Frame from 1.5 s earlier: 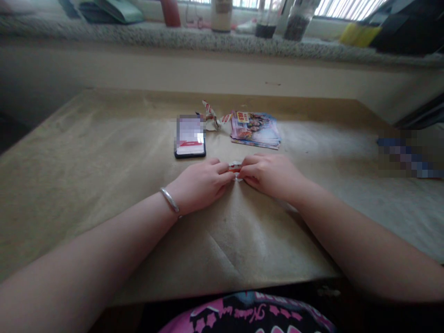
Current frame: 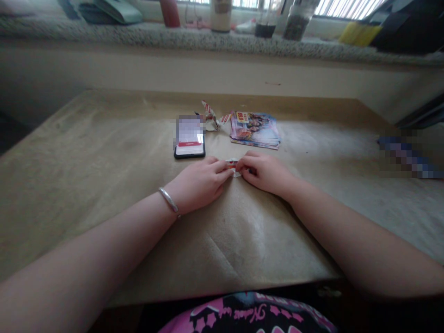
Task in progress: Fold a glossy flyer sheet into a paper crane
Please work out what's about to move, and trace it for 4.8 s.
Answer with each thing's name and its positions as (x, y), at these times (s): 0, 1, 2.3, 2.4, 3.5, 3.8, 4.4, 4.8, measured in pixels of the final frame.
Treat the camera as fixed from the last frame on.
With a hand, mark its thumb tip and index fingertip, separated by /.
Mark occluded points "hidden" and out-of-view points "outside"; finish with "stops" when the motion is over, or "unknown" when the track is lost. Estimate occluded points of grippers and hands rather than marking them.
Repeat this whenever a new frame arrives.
red and white folded flyer sheet: (234, 167) (233, 167) (233, 168) (232, 170) (232, 177) stops
left hand: (224, 182)/(232, 174) (223, 179)/(223, 178) (221, 176)/(219, 178) (222, 175)/(219, 178) (227, 181)/(222, 180) (226, 181)/(222, 180) (215, 177)/(218, 180) (217, 176)/(220, 178)
right hand: (242, 170)/(236, 172) (248, 172)/(242, 175) (247, 168)/(239, 167) (242, 172)/(235, 164) (237, 180)/(239, 178) (239, 179)/(237, 179) (241, 180)/(242, 178) (241, 181)/(242, 178)

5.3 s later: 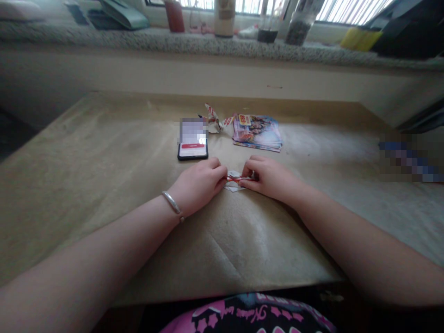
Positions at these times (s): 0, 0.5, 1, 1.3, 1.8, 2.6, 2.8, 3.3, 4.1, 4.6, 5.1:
red and white folded flyer sheet: (234, 180) (234, 181) (234, 177) (234, 176) (234, 171) (237, 171) (237, 170) (234, 171) stops
left hand: (226, 179)/(221, 182) (226, 178)/(221, 180) (227, 182)/(229, 171) (227, 179)/(233, 161) (226, 177)/(234, 163) (224, 173)/(230, 175) (226, 175)/(233, 176) (225, 177)/(233, 177) (224, 176)/(231, 177) (224, 176)/(228, 177) (222, 178)/(223, 179)
right hand: (240, 182)/(245, 181) (242, 187)/(246, 181) (242, 182)/(241, 172) (242, 182)/(241, 172) (239, 177)/(237, 178) (246, 174)/(243, 175) (245, 174)/(242, 174) (241, 175)/(238, 177) (240, 179)/(236, 180) (236, 181)/(235, 179) (238, 173)/(236, 176)

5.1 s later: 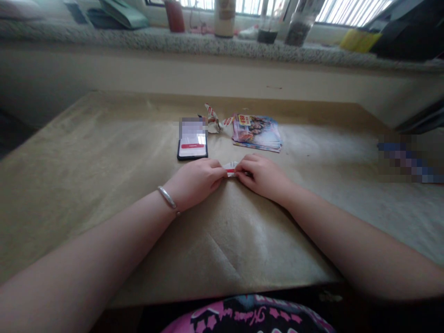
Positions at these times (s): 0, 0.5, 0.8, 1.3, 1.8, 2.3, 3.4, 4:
left hand: (221, 178)/(223, 179) (221, 179)/(231, 176) (222, 181)/(231, 176) (224, 182)/(231, 177) stops
right hand: (237, 173)/(236, 176) (238, 173)/(237, 175) (239, 173)/(238, 173) (240, 176)/(239, 178) (242, 176)/(237, 179) (245, 177)/(239, 180) (251, 177)/(246, 180) (245, 181)/(235, 179)

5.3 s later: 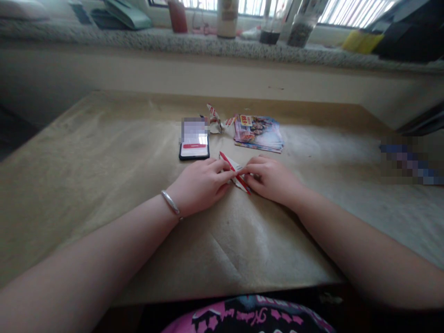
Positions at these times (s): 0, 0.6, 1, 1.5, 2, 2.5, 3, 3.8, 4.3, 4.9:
left hand: (229, 184)/(238, 174) (230, 183)/(234, 177) (231, 181)/(232, 179) (233, 189)/(232, 177) (229, 178)/(228, 180) (225, 178)/(220, 181) (226, 178)/(224, 180) (227, 183)/(233, 179) stops
right hand: (247, 176)/(238, 178) (248, 176)/(237, 174) (249, 176)/(234, 176) (240, 182)/(237, 180) (240, 180)/(236, 179) (237, 182)/(237, 180) (240, 178)/(239, 180) (239, 177)/(242, 177) (243, 178)/(240, 180) (246, 176)/(244, 177)

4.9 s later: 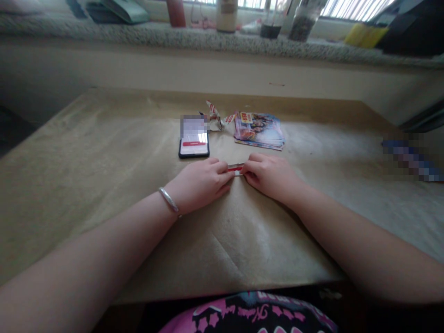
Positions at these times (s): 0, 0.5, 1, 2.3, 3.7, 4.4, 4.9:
left hand: (231, 185)/(232, 176) (231, 184)/(234, 176) (230, 185)/(233, 177) (226, 182)/(221, 185) (231, 179)/(234, 176) (226, 174)/(226, 175) (226, 171)/(228, 171)
right hand: (246, 174)/(245, 174) (246, 173)/(241, 175) (247, 175)/(241, 176) (255, 175)/(249, 178) (241, 173)/(238, 175) (243, 170)/(238, 172) (242, 168)/(236, 170)

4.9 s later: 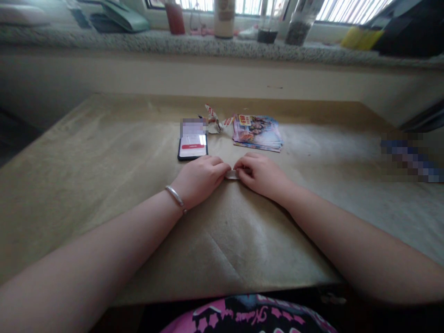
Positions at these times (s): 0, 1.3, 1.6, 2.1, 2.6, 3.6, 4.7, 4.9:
left hand: (224, 173)/(226, 173) (229, 176)/(224, 177) (226, 175)/(222, 179) (226, 176)/(220, 181) (224, 175)/(220, 179) (226, 176)/(222, 178) (229, 178)/(231, 176) (228, 174)/(230, 174)
right hand: (239, 170)/(234, 172) (235, 176)/(235, 176) (237, 178)/(236, 177) (237, 177)/(238, 178) (241, 177)/(242, 180) (239, 174)/(240, 177) (241, 167)/(238, 162) (240, 167)/(239, 171)

